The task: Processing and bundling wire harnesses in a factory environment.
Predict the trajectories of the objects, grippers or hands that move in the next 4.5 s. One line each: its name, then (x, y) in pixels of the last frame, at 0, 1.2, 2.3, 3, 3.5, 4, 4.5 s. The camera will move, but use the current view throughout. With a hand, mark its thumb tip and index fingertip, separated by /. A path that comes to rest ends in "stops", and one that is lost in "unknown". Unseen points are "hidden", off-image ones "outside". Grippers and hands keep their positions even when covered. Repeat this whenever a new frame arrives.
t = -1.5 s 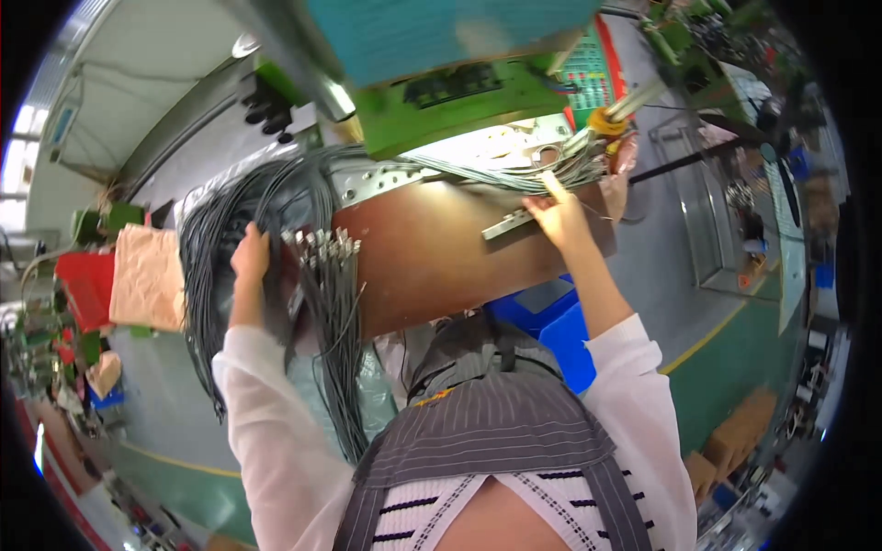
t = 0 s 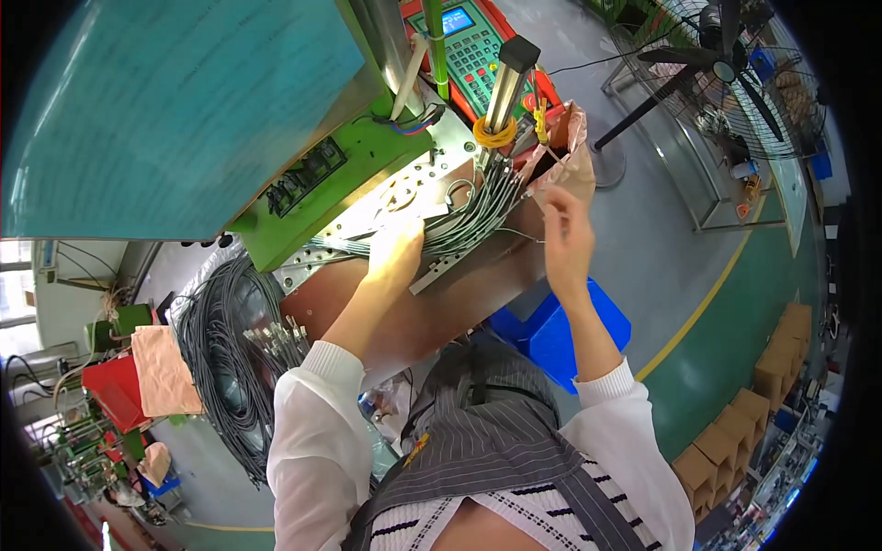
long black cable bundle: (462, 231) (373, 248) (373, 248) (373, 248) (416, 245) (402, 258) (408, 244)
short black cable piece: hidden (448, 204) (451, 218) (540, 217) (550, 191) hidden hidden
left hand: (411, 234)/(413, 231) (433, 213)/(430, 210) (441, 209)/(452, 211) (474, 232)/(477, 236) (341, 246)/(340, 229) (312, 241)/(315, 231) (330, 250)/(323, 234)
right hand: (547, 208)/(548, 189) (451, 216)/(466, 198) (472, 223)/(461, 221) (518, 210)/(498, 213) (582, 186)/(561, 186) (547, 175)/(539, 177) (510, 193)/(512, 188)

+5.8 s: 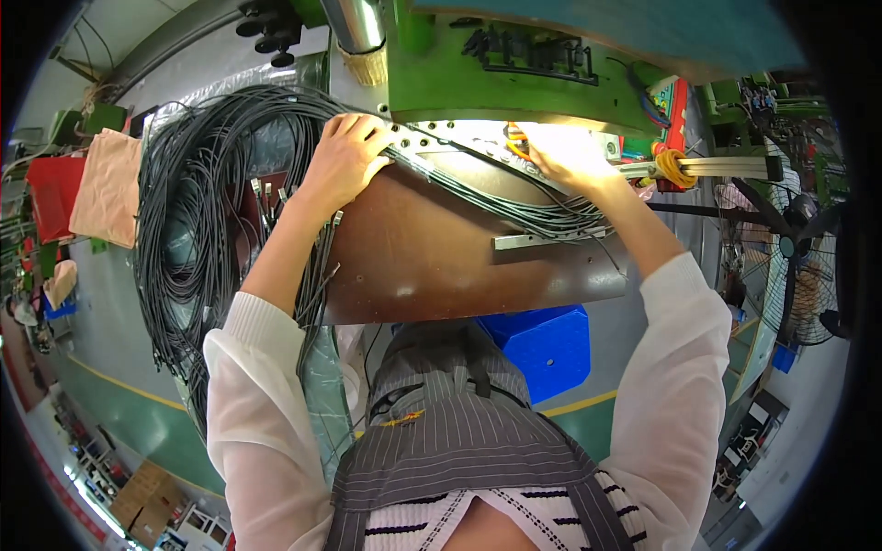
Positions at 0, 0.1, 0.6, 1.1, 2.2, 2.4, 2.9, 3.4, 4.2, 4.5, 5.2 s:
orange-handled scissors: (518, 142) (523, 143) (468, 200) (455, 188) (455, 185) (461, 186) (451, 184) (455, 190) (443, 180) (434, 170) (421, 146)
long black cable bundle: (462, 190) (466, 188) (429, 164) (425, 160) (421, 156) (420, 155) (412, 153) (420, 159) (412, 151) (409, 147) (402, 147)
left hand: (388, 158)/(392, 135) (389, 155)/(393, 133) (395, 154)/(394, 138) (394, 155)/(394, 136) (387, 155)/(390, 132) (362, 145)/(372, 119) (349, 135)/(360, 121) stops
right hand: (529, 142)/(528, 145) (539, 146)/(528, 128) (488, 211)/(480, 178) (469, 196)/(466, 166) (448, 192)/(463, 154) (450, 199)/(467, 163) (443, 201)/(465, 166) (452, 208)/(473, 170) (443, 203)/(465, 163) (428, 187)/(455, 156) (439, 152)/(436, 143)

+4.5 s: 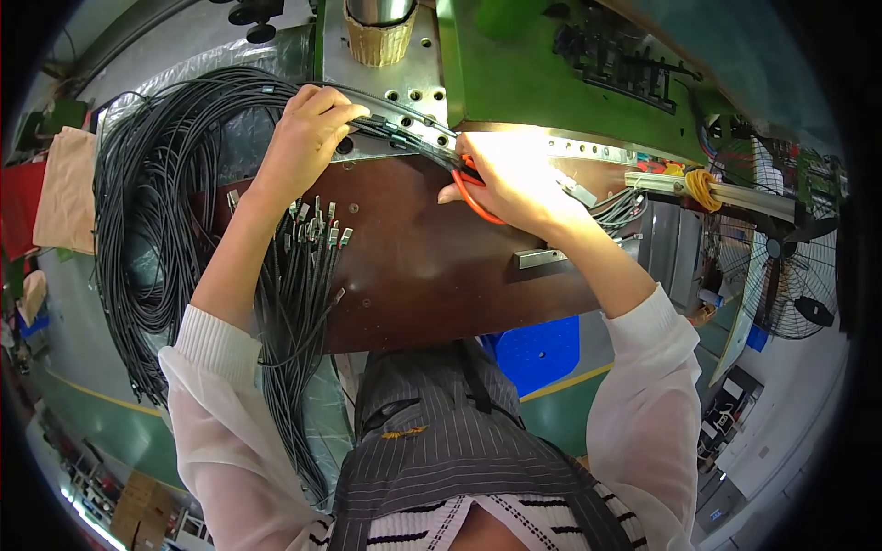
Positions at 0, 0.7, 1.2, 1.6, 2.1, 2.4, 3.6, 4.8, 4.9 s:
orange-handled scissors: (469, 185) (449, 150) (442, 142) (588, 233) (680, 274) (686, 224) hidden hidden hidden
long black cable bundle: (418, 145) (407, 146) (401, 148) (460, 178) (491, 185) (371, 283) stops
left hand: (342, 129)/(362, 110) (349, 131)/(368, 115) (353, 133)/(370, 116) (352, 123)/(366, 106) (337, 139)/(353, 99) (484, 260)/(490, 239) (460, 391)/(458, 378) (335, 478)/(360, 487) (316, 483)/(337, 490)
right hand: (445, 196)/(476, 159) (456, 153)/(451, 141) (455, 144)/(451, 135) (589, 224)/(604, 201) (681, 266)/(694, 266) (686, 221)/(693, 214) (668, 125)/(668, 118) (429, 356)/(417, 354) (461, 360)/(454, 357)

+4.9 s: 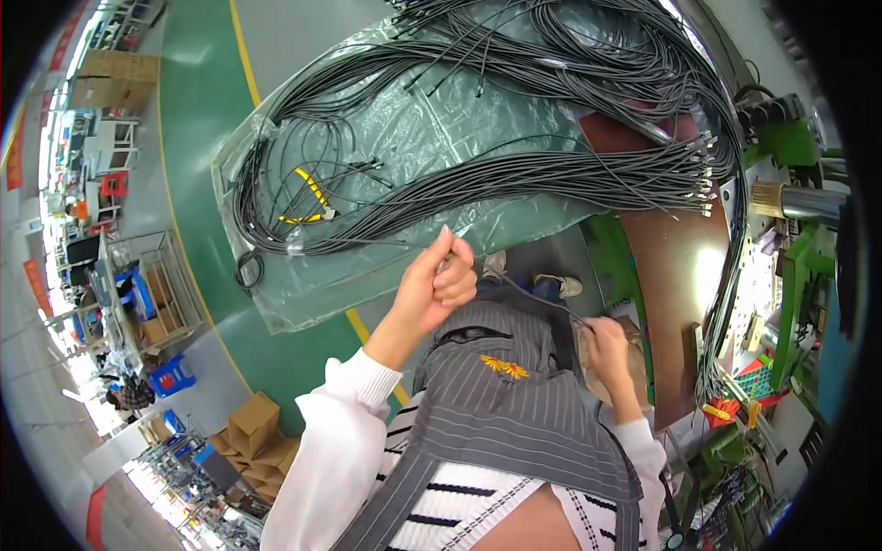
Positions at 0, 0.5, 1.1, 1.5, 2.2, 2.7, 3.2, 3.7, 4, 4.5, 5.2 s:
black cable bundle with metal plugs: (482, 179) (482, 179) (482, 179) (482, 179) (563, 171) (558, 186) (493, 185) (473, 206) (442, 273) (433, 267) (495, 24)
single black cable: (531, 293) (595, 326) (669, 212) hidden hidden hidden hidden hidden hidden hidden hidden
left hand: (440, 229)/(463, 259) (442, 211)/(457, 235) (580, 166)/(562, 131) (585, 223)/(575, 153) (574, 239)/(571, 178) (578, 260)/(596, 203) (601, 208)/(608, 181) (612, 280)/(615, 236) (422, 291)/(469, 294) (345, 233)/(380, 220) outside
right hand: (586, 329)/(586, 322) (715, 325)/(715, 309) (720, 246)/(720, 233) (634, 212)/(633, 168) (671, 194)/(673, 172) (657, 190)/(658, 183) (632, 249)/(640, 200) (627, 265)/(626, 239) (686, 368)/(677, 333) (771, 415)/(798, 399) (784, 400)/(801, 367)

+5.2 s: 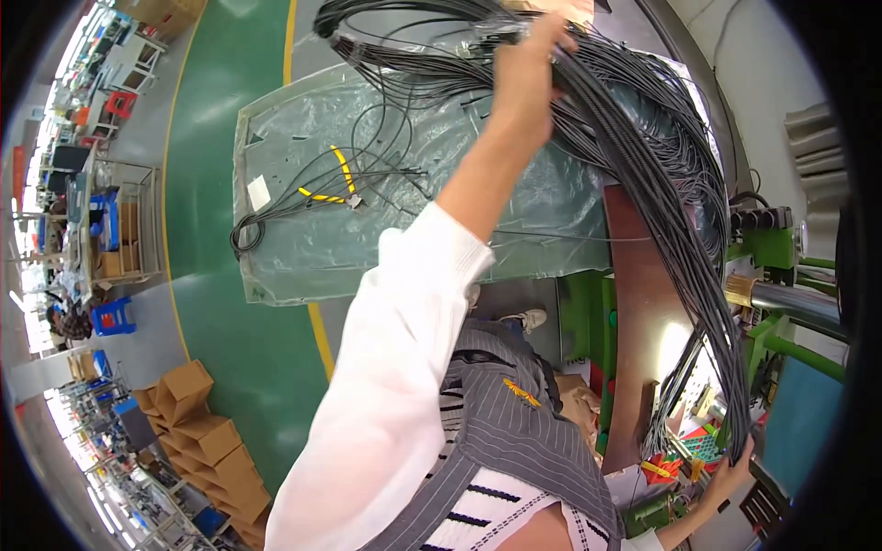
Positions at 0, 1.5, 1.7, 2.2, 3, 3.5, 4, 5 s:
yellow-handled cutting pliers: (339, 186) (339, 186) (339, 186) (339, 186) (339, 186) (339, 186) (339, 186) (194, 451)
black cable bundle with metal plugs: (586, 96) (694, 198) (689, 202) (664, 102) (664, 102) (664, 102) (664, 102) hidden
small coiled bunch of black cables: (249, 231) (249, 231) (249, 231) (296, 227) (299, 230) (367, 138) (377, 214) hidden
left hand: (557, 25)/(566, 53) (611, 306)/(608, 297) (534, 288)/(533, 274) (397, 226)/(392, 202) (366, 212)/(353, 200) (379, 125)/(365, 135) (369, 302)/(372, 294) (227, 473)/(227, 453)
right hand: (727, 460)/(746, 434) (652, 404)/(678, 399) (662, 404)/(682, 393) (661, 358)/(678, 337) (648, 174)/(639, 168) (578, 180)/(576, 166) (361, 172)/(356, 164) (200, 444)/(197, 444)

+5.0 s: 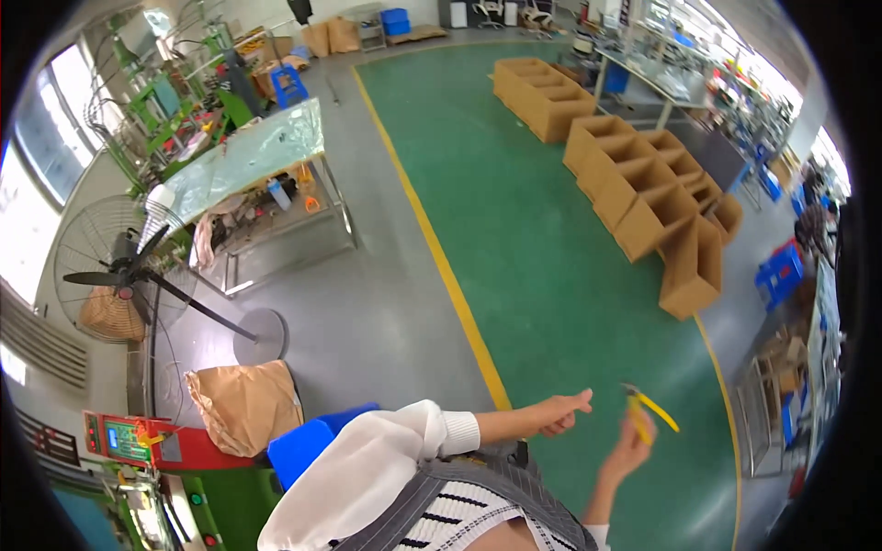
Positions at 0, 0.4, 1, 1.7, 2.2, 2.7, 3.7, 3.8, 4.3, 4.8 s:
yellow-handled cutting pliers: (644, 409) (415, 252) (381, 90) (308, 77) (291, 76) (267, 105) (222, 88) (226, 78) (242, 69) (249, 77)
left hand: (585, 393)/(589, 411) (397, 250)/(420, 242) (373, 94)/(391, 90) (304, 78)/(307, 80) (285, 79)/(290, 80) (262, 109)/(265, 113) (219, 89)/(221, 90) (225, 79)/(226, 81) (230, 72)/(232, 73) (244, 72)/(244, 66)
right hand: (630, 426)/(638, 415) (453, 284)/(443, 263) (392, 109)/(391, 103) (373, 80)/(373, 80) (346, 68)/(347, 69) (263, 91)/(264, 90) (224, 90)/(221, 93) (228, 82)/(227, 81) (244, 70)/(246, 70) (251, 78)/(251, 79)

